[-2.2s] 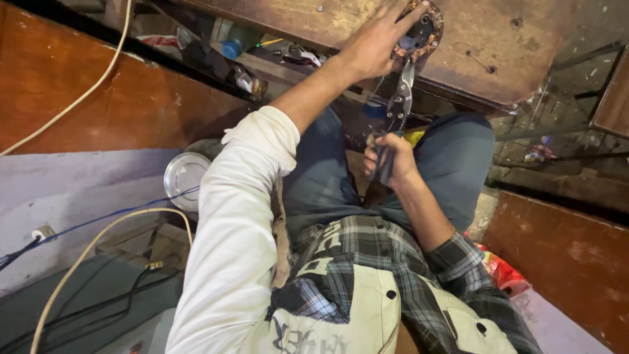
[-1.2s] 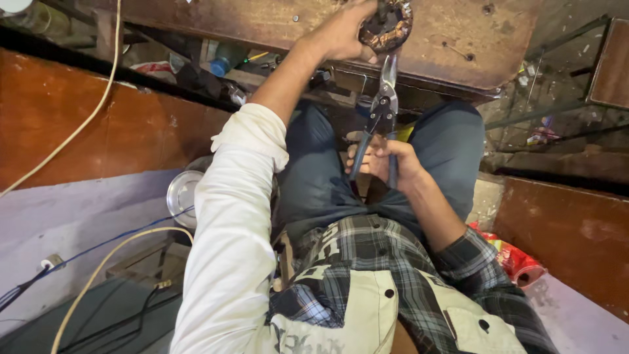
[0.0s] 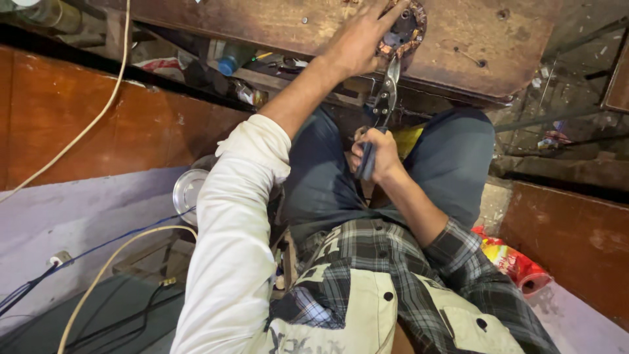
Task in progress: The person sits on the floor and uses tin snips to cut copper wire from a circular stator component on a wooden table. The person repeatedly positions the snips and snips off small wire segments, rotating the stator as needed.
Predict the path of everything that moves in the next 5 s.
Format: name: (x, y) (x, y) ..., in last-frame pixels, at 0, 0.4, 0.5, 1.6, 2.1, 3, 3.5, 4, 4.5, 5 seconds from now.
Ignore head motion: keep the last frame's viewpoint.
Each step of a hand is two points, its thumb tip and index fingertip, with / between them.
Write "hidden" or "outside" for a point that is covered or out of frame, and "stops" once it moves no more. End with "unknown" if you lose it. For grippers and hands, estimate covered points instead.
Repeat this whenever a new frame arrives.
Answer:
tin snips with gray handles: (382, 110) (390, 125) (392, 123) (389, 113) (387, 113) (390, 103) (395, 124) (396, 146) (429, 106) (398, 117)
left hand: (384, 55)/outside (383, 60)/outside (386, 64)/outside (381, 66)/(399, 2) (378, 60)/outside (384, 56)/outside (400, 54)/outside (398, 56)/(380, 22) (403, 59)/(385, 34) (392, 53)/(381, 12)
right hand: (364, 135)/(356, 137) (383, 154)/(366, 141) (385, 158)/(369, 140) (389, 148)/(361, 133) (381, 144)/(371, 137) (389, 136)/(360, 121) (388, 159)/(375, 143) (392, 190)/(376, 168) (420, 144)/(441, 107) (405, 157)/(380, 140)

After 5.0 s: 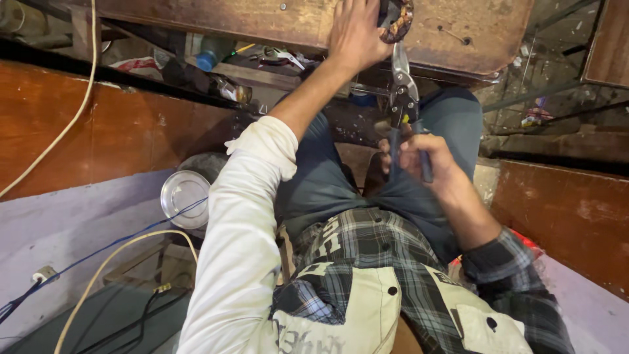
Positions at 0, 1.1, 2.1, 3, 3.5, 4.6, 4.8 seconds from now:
tin snips with gray handles: (403, 106) (388, 100) (393, 97) (388, 116) (387, 109) (384, 103) (383, 101)
left hand: (393, 40)/outside (399, 40)/outside (392, 38)/outside (394, 53)/outside (373, 65)/outside (373, 56)/outside (377, 49)/(382, 15)
right hand: (411, 147)/(384, 131) (390, 133)/(362, 121) (395, 129)/(368, 124) (382, 151)/(365, 131) (389, 145)/(359, 128) (375, 135)/(366, 125) (377, 136)/(365, 119)

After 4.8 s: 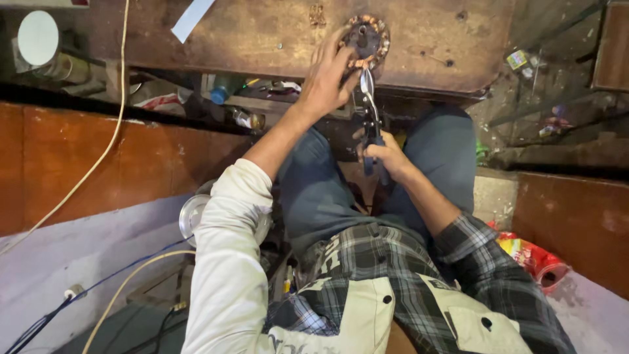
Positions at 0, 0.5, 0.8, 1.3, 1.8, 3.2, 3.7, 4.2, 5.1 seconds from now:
tin snips with gray handles: (371, 120) (364, 126) (368, 125) (356, 134) (360, 133) (359, 136) (370, 123) (361, 120) (363, 118)
small cut piece of copper wire: hidden hidden (348, 52) (338, 42) (310, 22) (301, 24) stops
left hand: (358, 75)/(356, 47) (351, 58)/(350, 54) (348, 51)/(345, 50) (341, 41)/(343, 46) (306, 21)/(313, 26) (367, 149)/(365, 139) (366, 109)/(339, 84) (368, 23)/(371, 3) (366, 34)/(376, 15)
right hand: (369, 153)/(358, 138) (362, 156)/(353, 142) (363, 155)/(354, 141) (358, 167)/(345, 147) (362, 166)/(344, 147) (349, 169)/(373, 124) (362, 157)/(371, 132) (362, 168)/(356, 153) (368, 165)/(347, 145)

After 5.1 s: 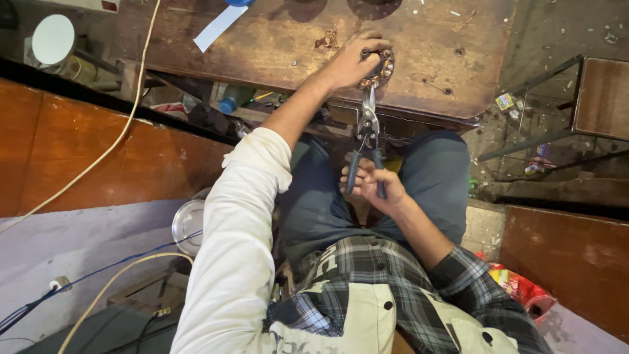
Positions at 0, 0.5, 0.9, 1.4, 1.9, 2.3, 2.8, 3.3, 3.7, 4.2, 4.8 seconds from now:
right hand: (369, 179)/(349, 159) (376, 178)/(357, 164) (382, 173)/(356, 161) (382, 171)/(359, 165) (353, 163)/(356, 167) (377, 177)/(347, 166) (374, 178)/(345, 166) (373, 178)/(345, 165) (381, 165)/(359, 163) (369, 162)/(366, 162) (371, 181)/(348, 168)

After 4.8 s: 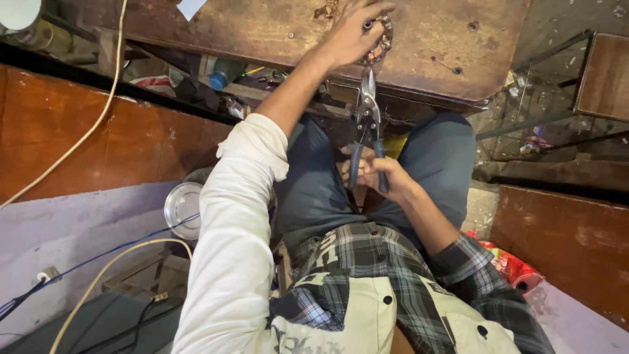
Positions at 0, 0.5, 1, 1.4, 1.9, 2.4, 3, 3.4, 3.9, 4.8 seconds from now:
round stator with copper windings: (372, 39) (380, 45) (382, 45) (384, 47) (383, 47) (384, 46) (386, 46) (387, 44) (386, 47) (387, 49)
left hand: (383, 25)/(393, 1) (385, 32)/(398, 16) (386, 31)/(398, 19) (388, 32)/(399, 21) (386, 33)/(400, 25) (388, 35)/(400, 26) (389, 35)/(400, 28) (392, 34)/(396, 36) (394, 36)/(388, 41) (392, 38)/(384, 43)
right hand: (370, 167)/(346, 152) (373, 171)/(345, 150) (374, 170)/(342, 151) (374, 168)/(339, 150) (370, 160)/(344, 151) (375, 160)/(339, 152) (366, 156)/(339, 149) (346, 150)/(342, 156) (363, 165)/(334, 152) (372, 154)/(336, 147)

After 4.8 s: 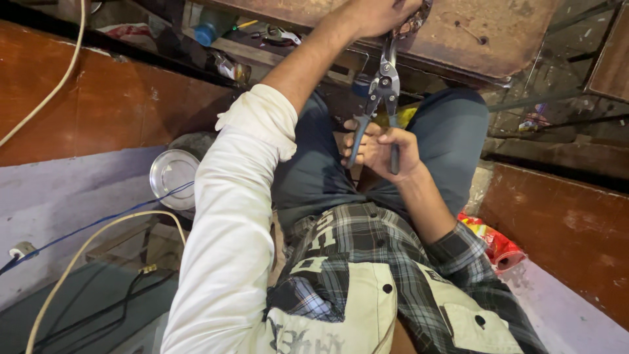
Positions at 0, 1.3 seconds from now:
round stator with copper windings: (409, 14) outside
left hand: (418, 0)/(406, 6) outside
right hand: (386, 136)/(347, 126) (386, 126)/(365, 129)

